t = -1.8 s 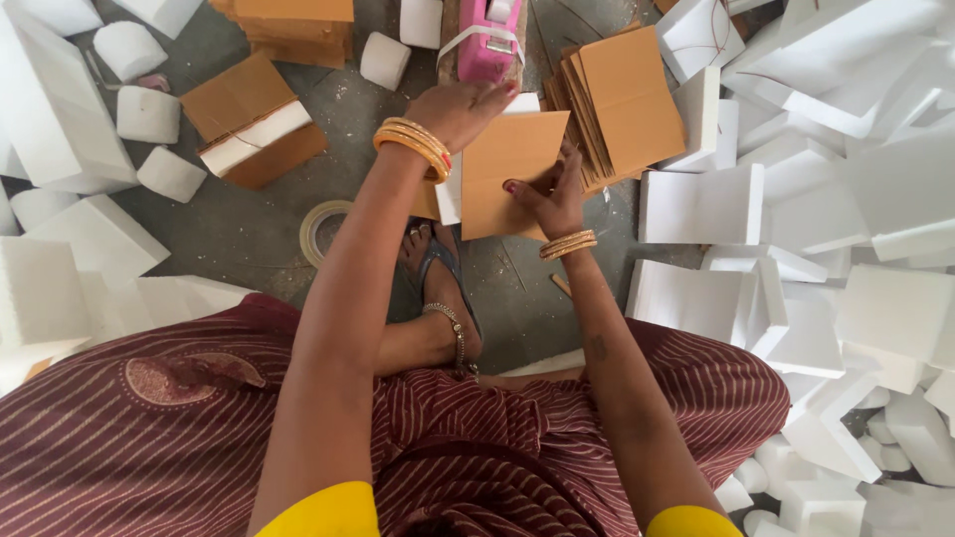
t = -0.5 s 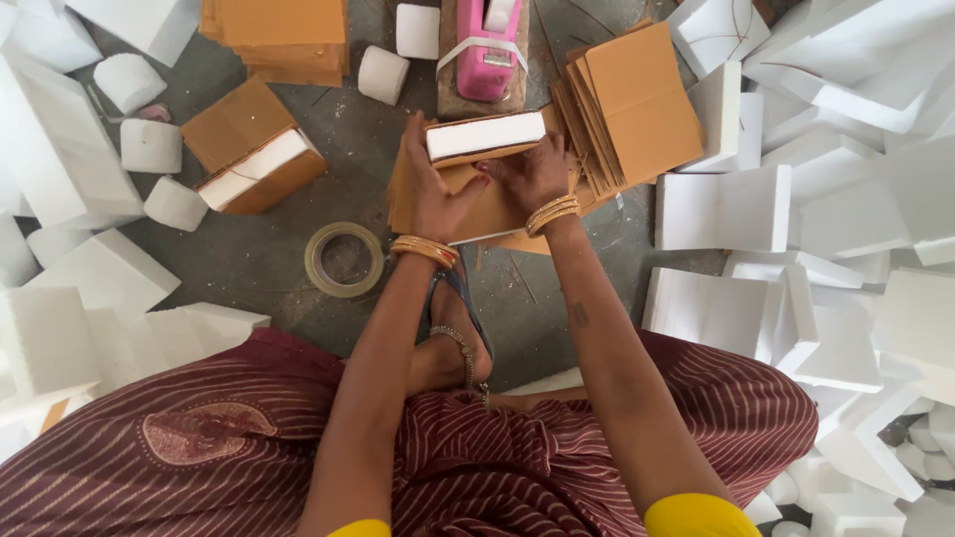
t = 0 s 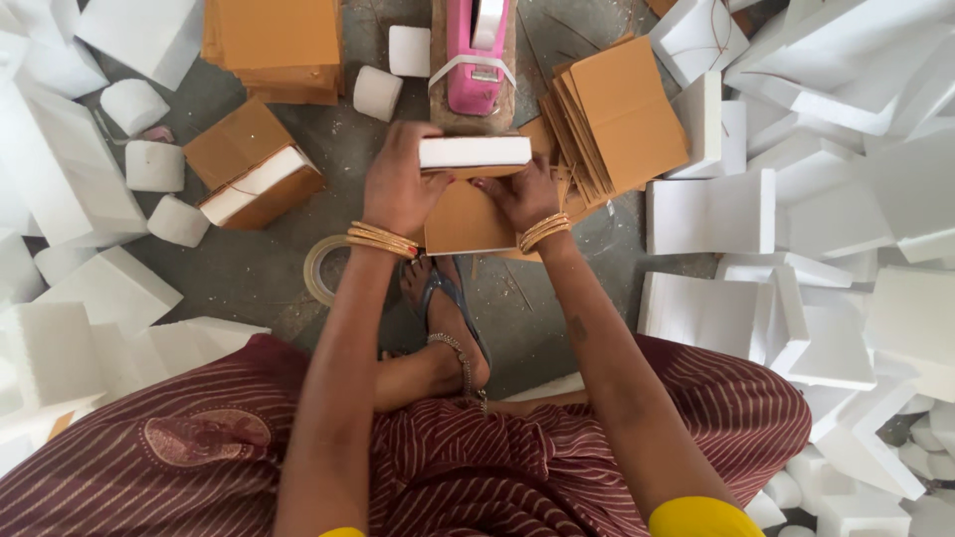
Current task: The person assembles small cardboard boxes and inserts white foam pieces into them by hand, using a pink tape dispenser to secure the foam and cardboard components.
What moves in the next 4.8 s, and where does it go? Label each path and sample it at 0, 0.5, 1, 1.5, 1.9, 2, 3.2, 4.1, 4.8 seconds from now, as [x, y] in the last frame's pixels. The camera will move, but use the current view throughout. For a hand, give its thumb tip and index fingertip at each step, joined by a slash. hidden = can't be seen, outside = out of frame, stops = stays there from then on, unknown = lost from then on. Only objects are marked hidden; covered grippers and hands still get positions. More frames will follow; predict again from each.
white L-shaped foam piece: [475, 152] [483, 155] [488, 146] [493, 148] [492, 154] [493, 154] [492, 183] [493, 165] [482, 162]
folded brown cardboard sheet: [470, 209] [471, 208] [466, 210] [473, 208] [471, 211] [473, 211] [476, 227] [474, 220] [435, 178]
left hand: [451, 177]/[430, 127] [457, 181]/[450, 147] [452, 162]/[458, 128] [456, 171]/[461, 128] [457, 175]/[459, 142] [458, 173]/[460, 140] [459, 190]/[463, 161] [460, 182]/[461, 148] [429, 206]/[420, 203]
right hand: [477, 184]/[489, 160] [529, 62]/[521, 66] [498, 199]/[500, 192] [496, 178]/[530, 175] [539, 123]/[545, 93] [517, 102]/[527, 73] [494, 163]/[510, 130] [479, 195]/[503, 158] [493, 230]/[517, 188]

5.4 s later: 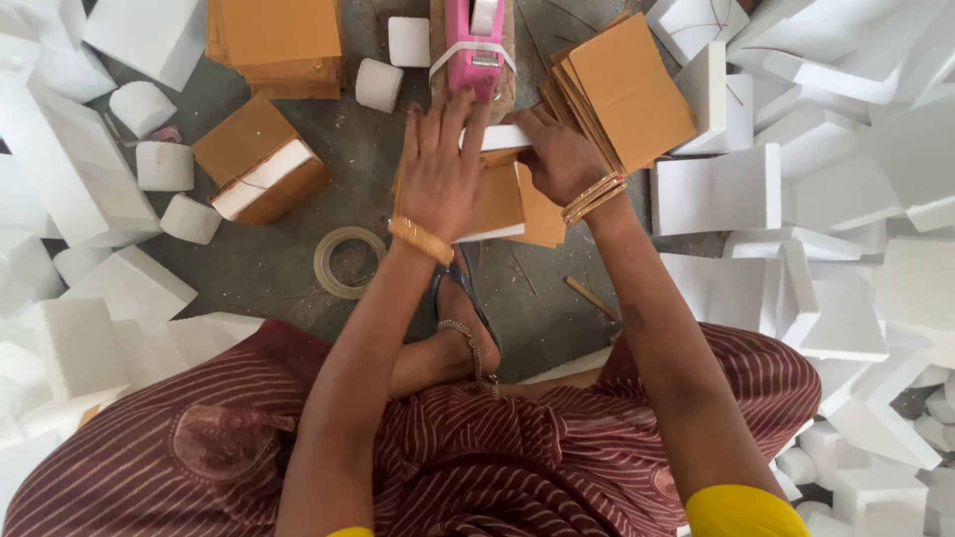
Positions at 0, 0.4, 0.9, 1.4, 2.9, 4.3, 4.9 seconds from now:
white L-shaped foam piece: [494, 139] [498, 137] [499, 135] [500, 134] [501, 168] [466, 148] [469, 148]
folded brown cardboard sheet: [494, 191] [490, 190] [478, 196] [480, 198] [491, 205] [473, 193] [485, 178]
left hand: [484, 169]/[479, 113] [486, 164]/[472, 130] [472, 151]/[472, 121] [464, 157]/[468, 122] [472, 167]/[474, 148] [458, 170]/[454, 106] [475, 189]/[443, 110]
right hand: [522, 158]/[509, 121] [521, 54]/[510, 49] [496, 194]/[500, 193] [482, 165]/[508, 170] [484, 143]/[511, 78] [484, 216]/[494, 183] [516, 184]/[506, 128]

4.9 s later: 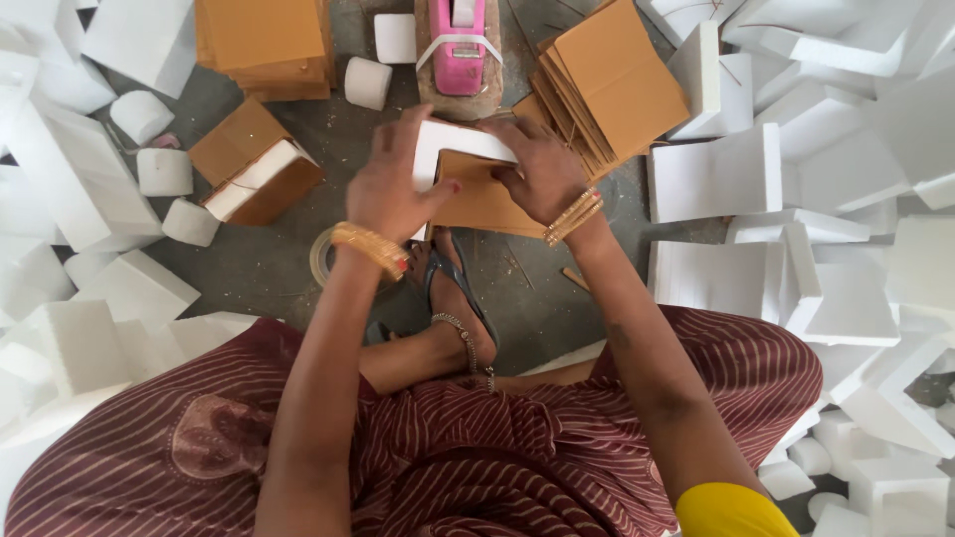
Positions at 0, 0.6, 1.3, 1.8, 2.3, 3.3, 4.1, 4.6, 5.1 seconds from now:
white L-shaped foam piece: [448, 140] [472, 138] [481, 118] [484, 115] [491, 122] [487, 144] [490, 180] [489, 177] [485, 142]
folded brown cardboard sheet: [466, 170] [473, 157] [479, 153] [480, 145] [491, 146] [485, 162] hidden hidden [485, 161]
brown cardboard cover sheet: hidden hidden hidden hidden hidden hidden [492, 164] [493, 160] [488, 126]
left hand: [456, 181]/[419, 104] [457, 158]/[436, 111] [457, 141]/[432, 98] [452, 137]/[432, 94] [461, 144]/[446, 105] [461, 166]/[450, 123] [472, 193]/[465, 155] [468, 191]/[461, 149] [461, 160]/[453, 120]
right hand: [499, 175]/[484, 118] [471, 26]/[479, 43] [479, 202]/[478, 196] [486, 166]/[483, 179] [484, 157]/[479, 169] [464, 84]/[473, 51] [479, 147]/[493, 91] [482, 157]/[503, 86] [480, 179]/[538, 100]

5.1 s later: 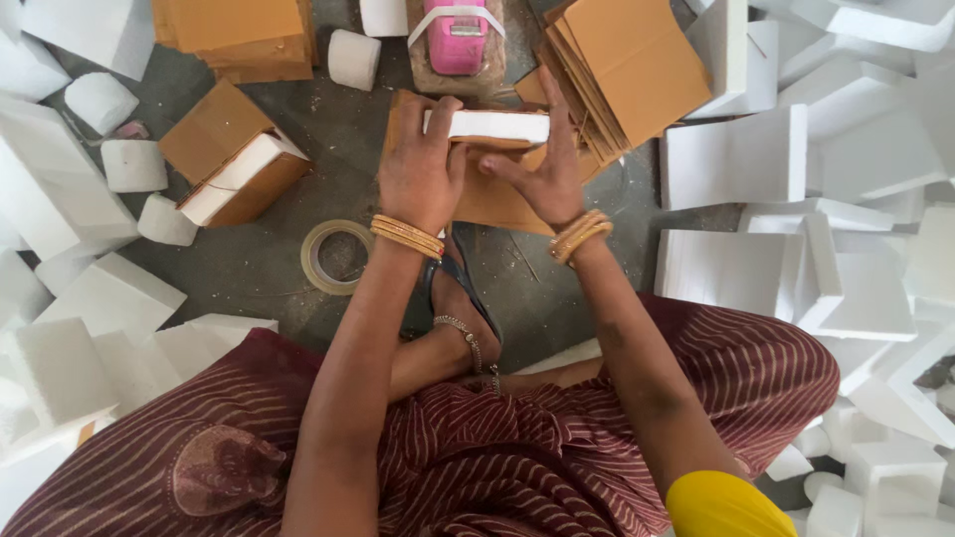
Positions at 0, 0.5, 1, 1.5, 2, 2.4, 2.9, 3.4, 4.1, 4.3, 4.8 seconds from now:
white L-shaped foam piece: [489, 125] [482, 124] [477, 99] [521, 295] [516, 309] [566, 251] [576, 256] hidden hidden hidden hidden
folded brown cardboard sheet: [489, 146] [478, 145] hidden hidden hidden hidden [620, 255] hidden hidden hidden hidden
brown cardboard cover sheet: [492, 107] [482, 151] [473, 188] [530, 224] [519, 241] [520, 258] hidden hidden hidden hidden hidden
white L-shaped foam piece: [736, 160] [736, 160] [736, 160] [736, 160] [736, 160] [736, 160] [736, 160] [736, 160] [746, 159] [764, 159] [595, 144]
left hand: [463, 146]/[453, 102] [458, 140]/[444, 97] [423, 164]/[410, 132] [487, 199]/[476, 136] [529, 272]/[472, 143] [516, 235]/[485, 193] [475, 175]/[469, 172] [491, 183]/[470, 165] [450, 197]/[411, 147] [451, 198]/[412, 148] [427, 184]/[392, 146]
right hand: [484, 166]/[549, 76] [474, 157]/[513, 94] [511, 181]/[518, 148] [563, 206]/[592, 159] [562, 219]/[579, 167] [574, 222]/[575, 177] [626, 243]/[615, 183] outside [774, 193]/[823, 175] [792, 185]/[839, 171] [628, 193]/[629, 184]

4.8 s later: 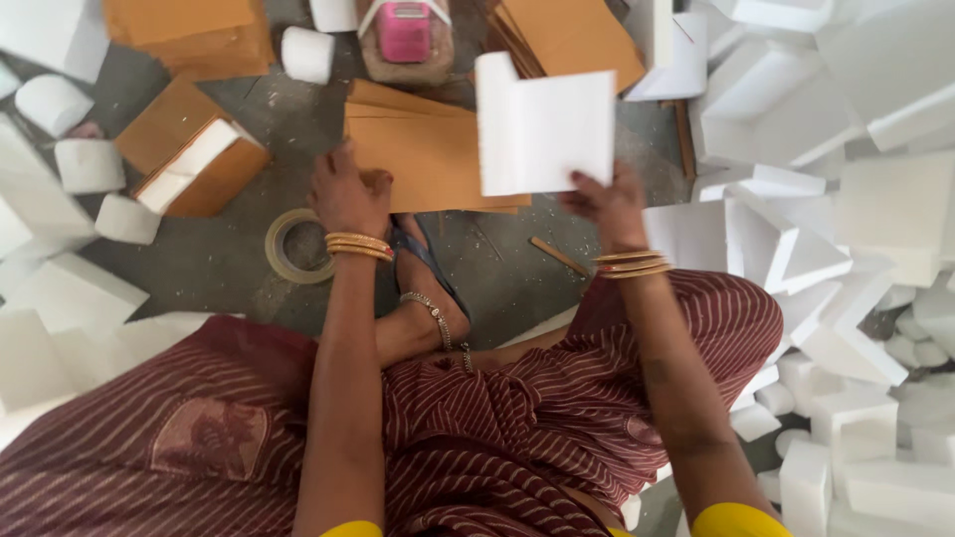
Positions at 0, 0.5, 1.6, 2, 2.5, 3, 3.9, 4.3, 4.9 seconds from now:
white L-shaped foam piece: [543, 128] [470, 171] [446, 163] [427, 146] [426, 134] [457, 148] [417, 194] [417, 138] [462, 118]
brown cardboard cover sheet: [430, 161] [382, 154] [406, 162] [398, 145] [458, 115] hidden hidden hidden hidden
folded brown cardboard sheet: [575, 33] [575, 33] [575, 33] [575, 33] [575, 33] [575, 33] [463, 129] [459, 148] [447, 182]
left hand: [389, 178]/[350, 143] [373, 170]/[344, 147] [418, 215]/[384, 187] [409, 194]/[386, 169] [389, 182]/[357, 169] [433, 117]/[436, 85] [441, 116]/[435, 86] [446, 126]/[441, 87] [431, 129]/[432, 98]
right hand: [578, 172]/[580, 165] [493, 206]/[513, 194] [498, 208]/[555, 121] [484, 185]/[511, 157] [480, 194]/[500, 163] [515, 174]/[538, 178] [449, 210]/[512, 114] [467, 162]/[499, 117] [446, 152]/[478, 102]

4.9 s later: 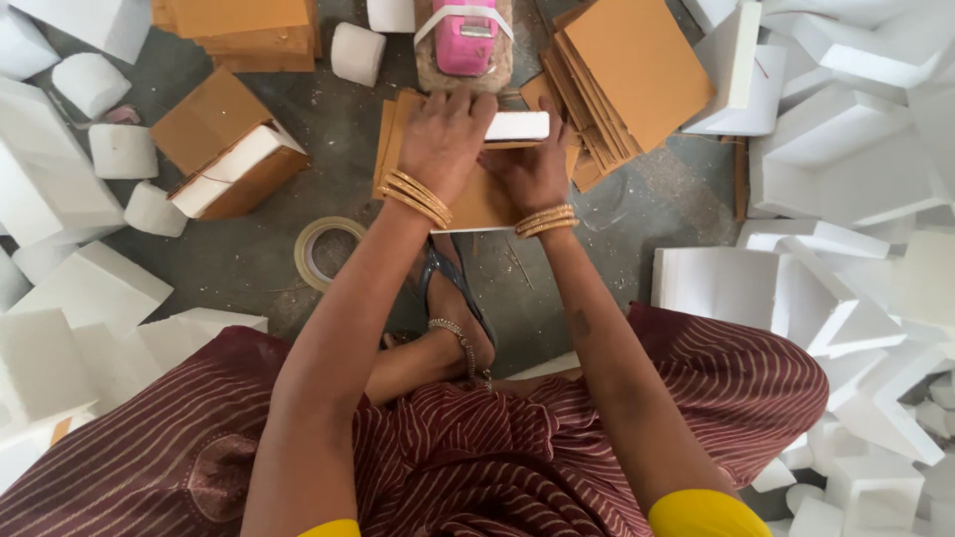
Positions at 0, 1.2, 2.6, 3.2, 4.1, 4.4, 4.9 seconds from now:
white L-shaped foam piece: [507, 127] [490, 113] [489, 102] [492, 116] [490, 133] [489, 162] [458, 139]
folded brown cardboard sheet: [483, 191] [481, 178] [464, 178] [470, 181] [469, 184] [474, 205] [467, 193]
left hand: [475, 136]/[483, 106] [452, 126]/[443, 102] [462, 125]/[456, 85] [452, 133]/[455, 99] [455, 147]/[457, 115] [450, 167]/[453, 138] [442, 166]/[425, 126]
right hand: [483, 158]/[523, 111] [483, 141]/[507, 100] [487, 141]/[489, 146] [530, 110]/[528, 56] [481, 92]/[493, 38] [482, 124]/[499, 81] [511, 174]/[515, 155]

